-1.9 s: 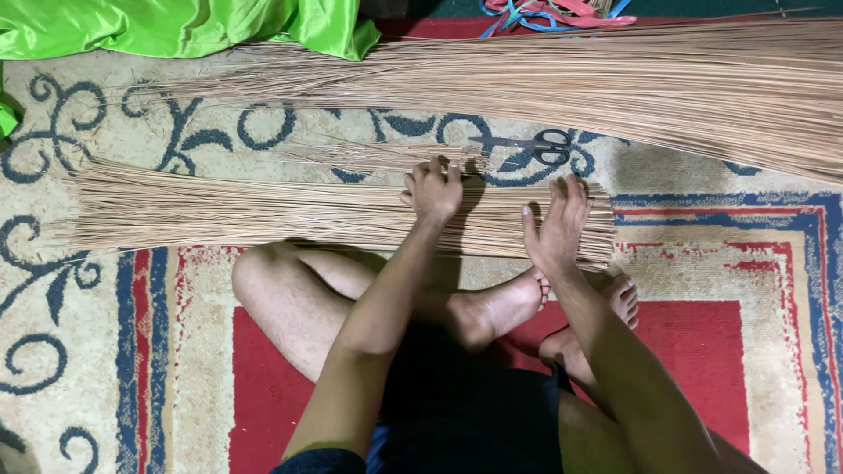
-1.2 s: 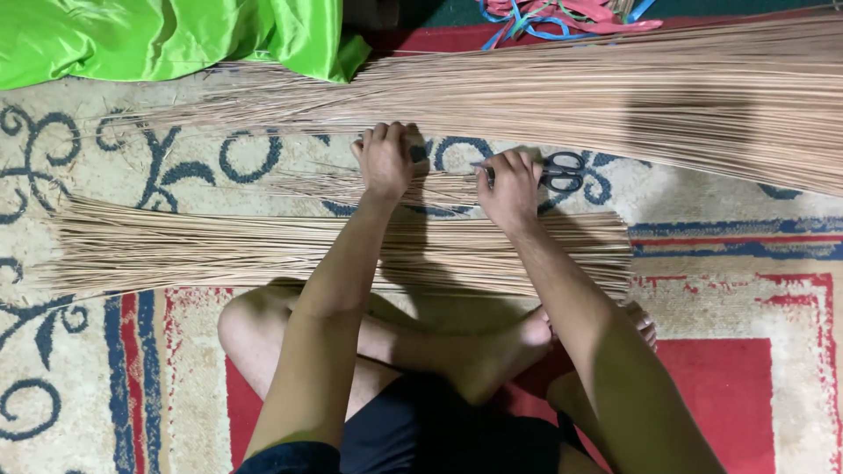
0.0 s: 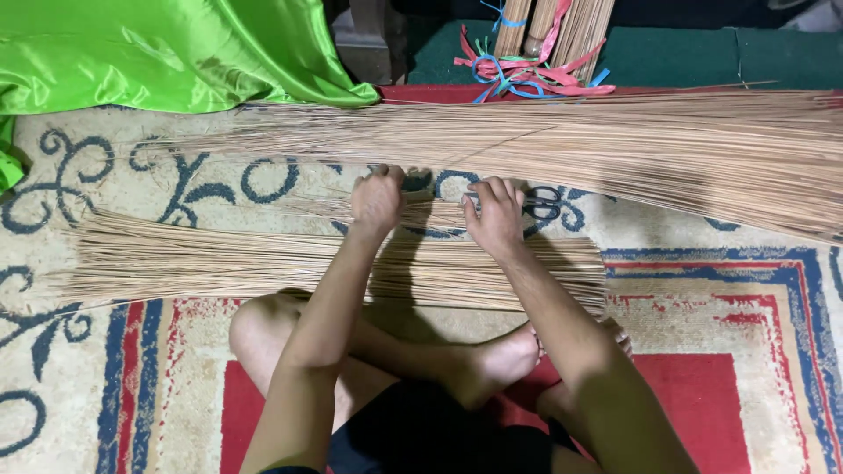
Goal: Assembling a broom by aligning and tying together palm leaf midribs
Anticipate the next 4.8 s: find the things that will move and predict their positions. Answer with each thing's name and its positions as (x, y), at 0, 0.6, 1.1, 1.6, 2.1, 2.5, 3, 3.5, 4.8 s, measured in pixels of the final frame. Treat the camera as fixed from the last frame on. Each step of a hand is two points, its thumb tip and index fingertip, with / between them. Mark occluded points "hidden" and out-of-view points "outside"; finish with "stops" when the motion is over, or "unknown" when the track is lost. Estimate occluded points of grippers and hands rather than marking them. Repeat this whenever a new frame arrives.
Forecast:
single palm leaf midrib: (454, 162) (533, 213) (499, 226) (455, 239) (439, 254) (439, 257) (376, 254) (325, 258) (361, 266)
left hand: (400, 199)/(398, 186) (371, 264)/(376, 260) (429, 246)/(432, 245) (384, 254)/(387, 247) (422, 259)/(425, 256) (423, 265)/(422, 262) (400, 258)/(398, 256) (451, 262)/(451, 259) (501, 265)/(504, 264)
right hand: (466, 200)/(469, 191) (480, 237)/(484, 235) (446, 243)/(452, 240) (486, 239)/(488, 235) (485, 261)/(488, 258) (494, 264)/(495, 261) (514, 265)/(514, 260) (491, 268)/(489, 262) (599, 274)/(596, 269)

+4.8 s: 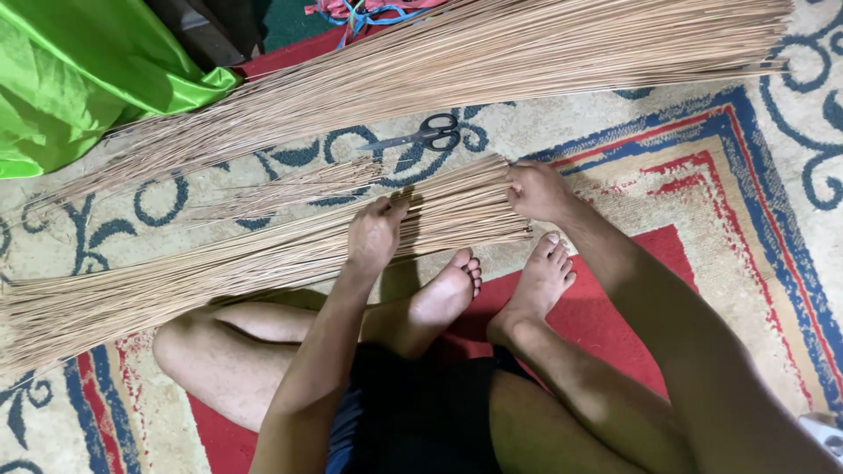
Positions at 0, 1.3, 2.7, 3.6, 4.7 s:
single palm leaf midrib: (257, 259) (242, 256) (249, 266) (253, 259) (297, 233)
left hand: (403, 213)/(406, 212) (382, 206)/(382, 210) (380, 205)/(386, 213) (383, 209)/(383, 220) (373, 227)/(382, 231)
right hand: (509, 190)/(505, 186) (495, 177)/(494, 163) (498, 144)/(514, 114) (493, 153)/(504, 111) (429, 216)/(418, 205)

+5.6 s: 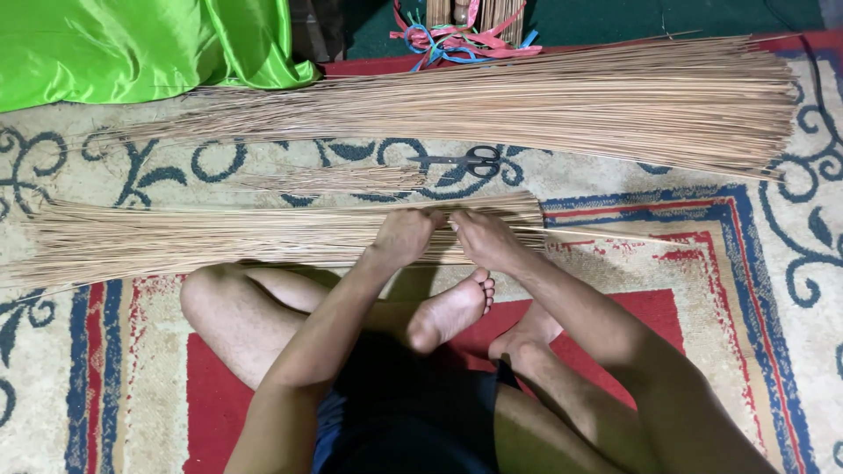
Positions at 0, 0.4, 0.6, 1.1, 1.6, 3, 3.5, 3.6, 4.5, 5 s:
black-handled scissors: (462, 161) (462, 161) (462, 161) (462, 161) (462, 161) (462, 161) (462, 161) (464, 162) (442, 164) (416, 162)
single palm leaf midrib: (402, 219) (445, 210) (442, 215) (476, 209) (522, 225) (592, 238) (594, 234) (591, 232) (555, 228) (552, 232)
left hand: (423, 235)/(431, 231) (388, 221)/(396, 219) (399, 226)/(408, 230) (387, 217)/(393, 218) (426, 223)/(432, 228) (420, 203)/(424, 188) (416, 213)/(421, 201) (416, 214)/(421, 202) (412, 191)/(418, 181) (416, 191)/(423, 179)
right hand: (460, 234)/(453, 229) (502, 218)/(500, 217) (478, 225)/(477, 224) (508, 222)/(501, 219) (465, 224)/(465, 225) (443, 212)/(441, 218) (488, 172)/(489, 164) (487, 173)/(488, 161) (461, 180)/(465, 163) (430, 172)/(447, 159)

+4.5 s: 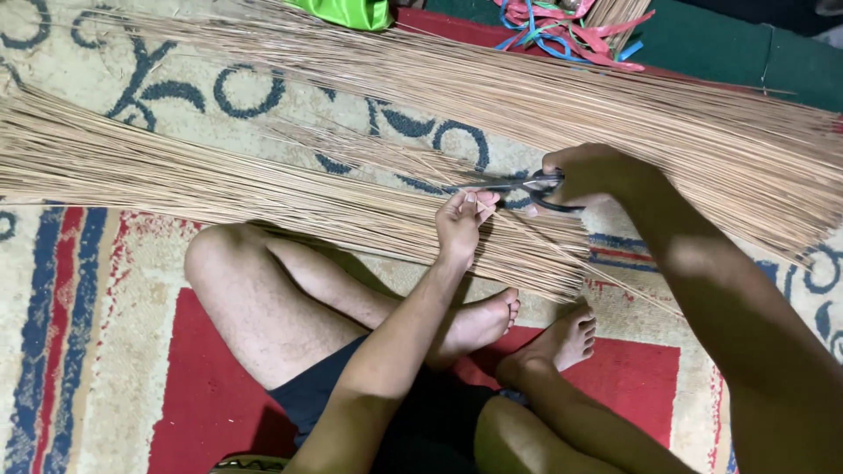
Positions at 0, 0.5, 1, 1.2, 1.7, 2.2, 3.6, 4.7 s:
black-handled scissors: (524, 184) (505, 180) (504, 181) (502, 181) (497, 191) (490, 177) (531, 170) (531, 170)
single palm leaf midrib: (619, 283) (614, 286) (609, 300) (607, 299) (611, 289) (624, 285) (628, 263) (564, 240)
left hand: (470, 195)/(480, 186) (474, 195)/(485, 185) (477, 196)/(489, 187) (475, 197)/(488, 188) (469, 204)/(482, 196) (471, 199)/(481, 191) (409, 165)/(406, 169) (477, 224)/(472, 219)
right hand: (542, 209)/(545, 187) (516, 195)/(537, 184) (519, 191)/(535, 181) (516, 199)/(530, 180) (507, 206)/(519, 184) (510, 191)/(518, 174) (520, 214)/(515, 218) (523, 235)/(516, 235)

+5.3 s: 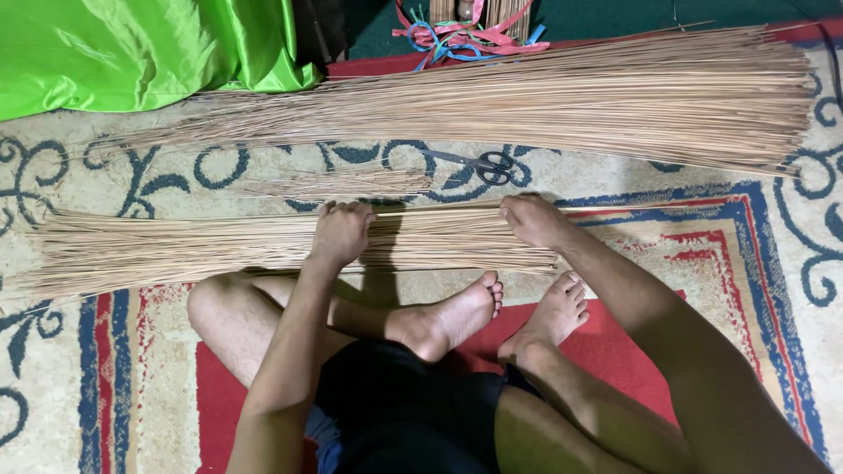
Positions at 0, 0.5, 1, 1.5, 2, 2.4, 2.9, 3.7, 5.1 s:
single palm leaf midrib: (428, 212) (365, 224) (330, 227) (317, 230) (321, 234) (323, 236) hidden hidden hidden
left hand: (369, 221)/(367, 220) (421, 232)/(422, 229) (388, 226)/(386, 228) (446, 218)/(449, 223) (439, 235)/(440, 235) (440, 231)/(441, 230) (426, 241)/(425, 227) (427, 260)/(417, 215) (401, 272)/(404, 211)
right hand: (504, 215)/(503, 217) (467, 227)/(463, 228) (506, 219)/(504, 221) (536, 210)/(523, 208) (541, 225)/(540, 216) (542, 223)/(541, 214) (558, 230)/(554, 220) (553, 266)/(551, 209) (537, 272)/(509, 202)

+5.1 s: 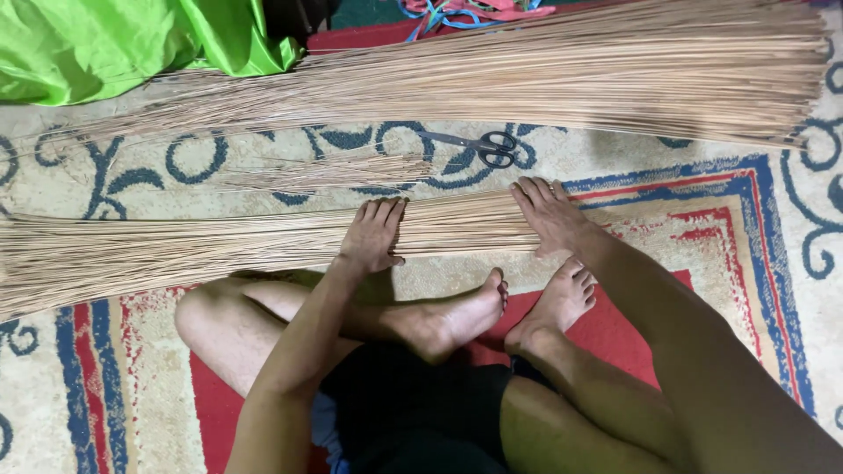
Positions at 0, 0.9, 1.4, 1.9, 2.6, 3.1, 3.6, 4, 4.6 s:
single palm leaf midrib: hidden hidden hidden hidden (415, 188) (445, 197) (384, 208) (394, 213) (318, 220)
left hand: (401, 267)/(401, 202) (400, 188)/(398, 156) (354, 110)/(359, 99) (358, 98)/(365, 93) (365, 212)/(366, 207) (398, 213)/(398, 210) (331, 221)/(332, 219) (408, 221)/(408, 219) (388, 224)/(386, 218)
right hand: (542, 262)/(513, 189) (478, 173)/(478, 153) (424, 135)/(424, 121) (435, 138)/(437, 122) (433, 196)/(434, 190) (425, 208)/(428, 203) (481, 207)/(481, 201) (431, 224)/(429, 219) (460, 220)/(456, 216)

